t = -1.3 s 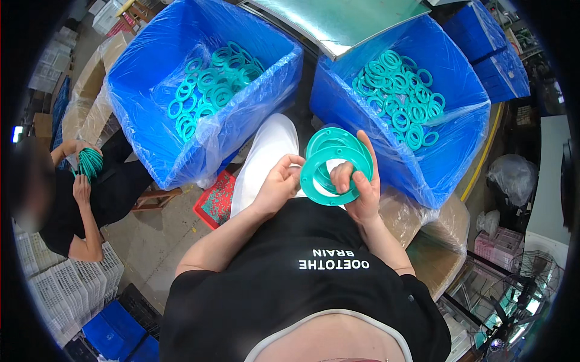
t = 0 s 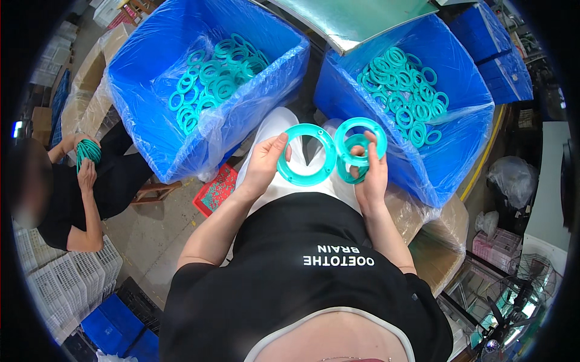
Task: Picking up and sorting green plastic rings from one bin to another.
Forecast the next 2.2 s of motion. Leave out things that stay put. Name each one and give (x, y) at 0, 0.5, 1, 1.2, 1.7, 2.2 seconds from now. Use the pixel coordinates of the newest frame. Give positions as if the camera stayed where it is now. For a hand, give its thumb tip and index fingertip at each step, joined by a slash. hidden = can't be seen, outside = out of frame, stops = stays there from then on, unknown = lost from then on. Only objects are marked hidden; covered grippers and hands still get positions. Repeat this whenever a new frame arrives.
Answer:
bunch of green plastic rings: (360, 148) (335, 158) (320, 173) (317, 176) (312, 175) (338, 144)
green plastic ring: (306, 155) (317, 160) hidden hidden hidden hidden
left hand: (282, 135)/(287, 158) (298, 150)/(303, 163) (317, 159)/(304, 162) (317, 169)/(305, 170) (306, 165)/(304, 155) (280, 113)/(289, 122)
right hand: (374, 146)/(366, 136) (344, 158)/(332, 149) (323, 182)/(314, 176) (320, 186)/(312, 180) (315, 180)/(308, 176) (362, 146)/(350, 128)

